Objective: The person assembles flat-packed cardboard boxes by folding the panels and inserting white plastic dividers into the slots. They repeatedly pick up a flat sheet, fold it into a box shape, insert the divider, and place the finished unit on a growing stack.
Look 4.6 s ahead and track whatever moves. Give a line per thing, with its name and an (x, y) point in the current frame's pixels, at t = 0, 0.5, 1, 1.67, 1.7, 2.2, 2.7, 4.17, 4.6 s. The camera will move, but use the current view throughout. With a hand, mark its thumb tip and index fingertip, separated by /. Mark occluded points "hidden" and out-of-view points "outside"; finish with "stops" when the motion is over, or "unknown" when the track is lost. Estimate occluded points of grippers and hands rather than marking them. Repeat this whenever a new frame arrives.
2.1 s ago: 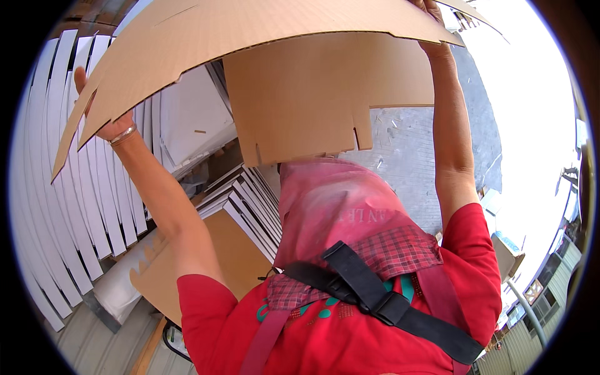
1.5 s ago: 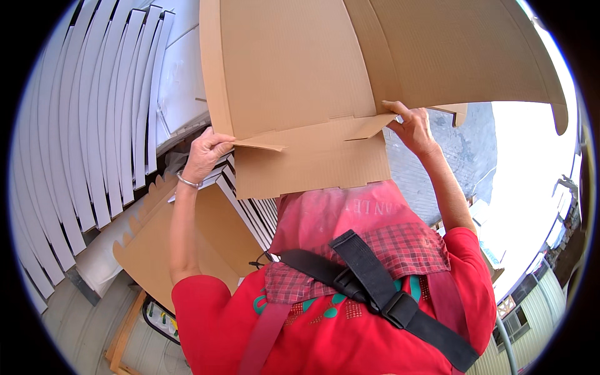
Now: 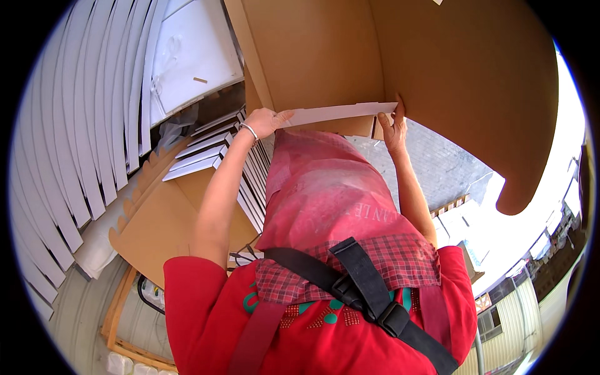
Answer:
brown die-cut cardboard box with lid: (366, 47) (365, 43) (365, 43) (358, 50) (359, 50) (360, 47) (355, 11) (327, 19) (329, 3)
left hand: (293, 113)/(275, 124) (315, 117)/(313, 97) (315, 115)/(323, 98) (301, 117)/(305, 112) (301, 117)/(305, 112) (297, 124)/(300, 121) (296, 126)/(298, 120) (335, 128)/(333, 124) (233, 40)/(212, 33)
right hand: (377, 111)/(394, 97) (375, 103)/(390, 96) (363, 121)/(362, 97) (353, 116)/(341, 108) (354, 116)/(341, 109) (361, 121)/(353, 115) (358, 114)/(350, 112) (392, 105)/(383, 94) (331, 133)/(325, 122)

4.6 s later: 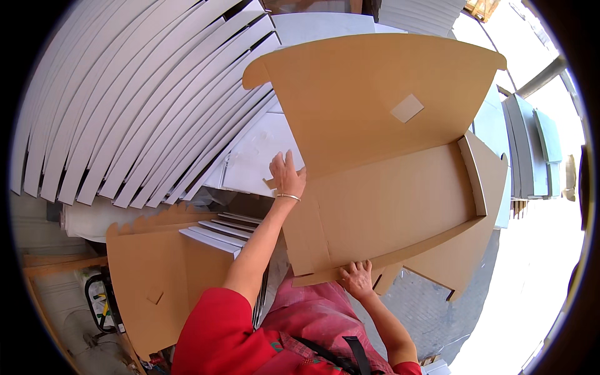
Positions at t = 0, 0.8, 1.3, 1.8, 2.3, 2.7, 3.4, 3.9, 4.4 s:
brown die-cut cardboard box with lid: (384, 173) (400, 165) (416, 176) (395, 246) (404, 233) (385, 240) (365, 242) (372, 219) (390, 197)
left hand: (310, 173)/(299, 157) (346, 182)/(341, 165) (366, 180)/(362, 162) (341, 207)/(342, 185) (339, 203)/(341, 186) (325, 243)/(327, 220) (315, 262)/(307, 252) (311, 243)/(318, 226) (338, 220)/(329, 210)
right hand: (343, 277)/(342, 267) (383, 284)/(384, 279) (420, 297)/(419, 295) (384, 334)/(390, 325) (396, 315)/(406, 311) (385, 327)/(388, 327) (361, 363)/(367, 338) (391, 309)/(388, 307) (390, 270)/(388, 271)

